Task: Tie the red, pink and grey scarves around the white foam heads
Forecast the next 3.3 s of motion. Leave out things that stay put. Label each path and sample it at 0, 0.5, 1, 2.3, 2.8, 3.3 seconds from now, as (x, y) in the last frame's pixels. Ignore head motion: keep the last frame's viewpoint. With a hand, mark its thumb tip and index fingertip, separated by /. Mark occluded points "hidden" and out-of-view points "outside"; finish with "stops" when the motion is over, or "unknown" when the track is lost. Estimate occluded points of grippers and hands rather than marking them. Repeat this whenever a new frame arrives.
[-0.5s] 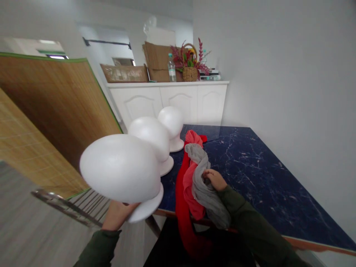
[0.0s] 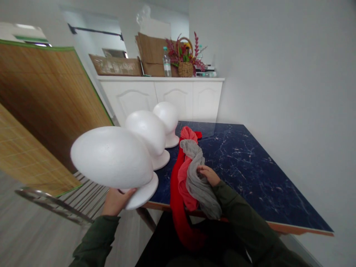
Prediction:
white foam head: (114, 162) (114, 161) (114, 161) (113, 159) (117, 158) (244, 149)
grey scarf: (199, 179) (198, 180) (195, 171) (187, 176) stops
left hand: (135, 188)/(130, 185) (134, 216)/(109, 206) (216, 213)/(225, 202) (143, 188)/(127, 182) (153, 195)/(146, 184) (219, 180)/(219, 153)
right hand: (200, 172)/(195, 170) (221, 164)/(220, 167) (221, 165)/(221, 169) (220, 167)/(220, 170) (223, 164)/(221, 165) (226, 172)/(229, 160)

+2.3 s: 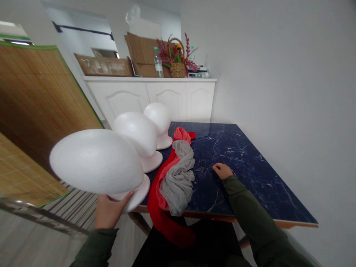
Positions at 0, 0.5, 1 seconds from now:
white foam head: (99, 164) (101, 162) (233, 148)
left hand: (134, 192)/(117, 187) (142, 199)/(136, 188) (210, 180)/(210, 153)
right hand: (213, 167)/(214, 170) (215, 164)/(213, 165) (217, 172)/(221, 159)

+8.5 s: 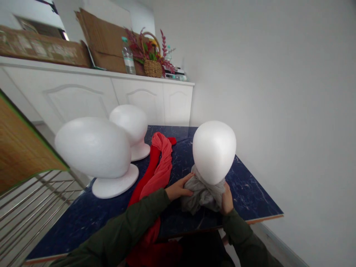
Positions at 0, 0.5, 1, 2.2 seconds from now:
white foam head: (214, 154) (223, 128) hidden (221, 130)
grey scarf: (204, 194) (202, 149) stops
pink scarf: (161, 169) (161, 169) (162, 153) (191, 174)
red scarf: (144, 182) (144, 182) (144, 182) (145, 169)
left hand: (193, 196)/(197, 174) (184, 181)/(186, 171) (162, 170)/(163, 160) (166, 166)/(162, 165)
right hand: (221, 182)/(219, 177) (223, 149)/(221, 149) unknown

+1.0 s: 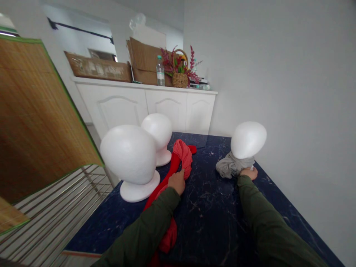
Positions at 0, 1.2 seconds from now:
pink scarf: (184, 162) (214, 190)
red scarf: (162, 186) (166, 176)

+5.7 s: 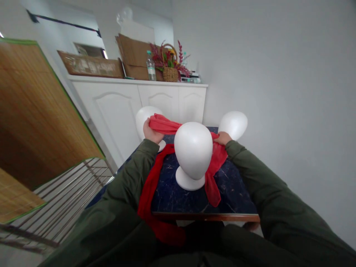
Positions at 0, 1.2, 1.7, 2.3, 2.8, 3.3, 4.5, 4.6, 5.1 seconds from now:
white foam head: (193, 152) (193, 152) (193, 152) (193, 152) (193, 152) (199, 150) (258, 145) stops
pink scarf: (216, 154) (187, 188) (187, 190) (185, 187) (188, 182) (196, 183) (241, 167) stops
red scarf: (148, 191) (148, 191) (148, 191) (148, 191) (148, 191) (148, 191) (160, 184) (170, 189) (199, 186)
left hand: (151, 118)/(158, 115) (191, 185)/(197, 181) unknown

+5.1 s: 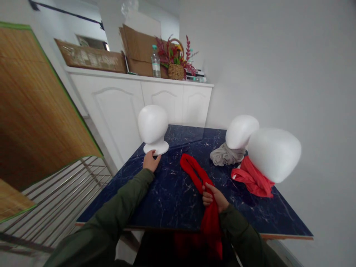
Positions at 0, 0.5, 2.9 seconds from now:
white foam head: (154, 127) (154, 126) (184, 161)
red scarf: (208, 200) (206, 189) (218, 249)
left hand: (161, 155)/(156, 151) (160, 144)/(149, 141) (177, 249)/(178, 238)

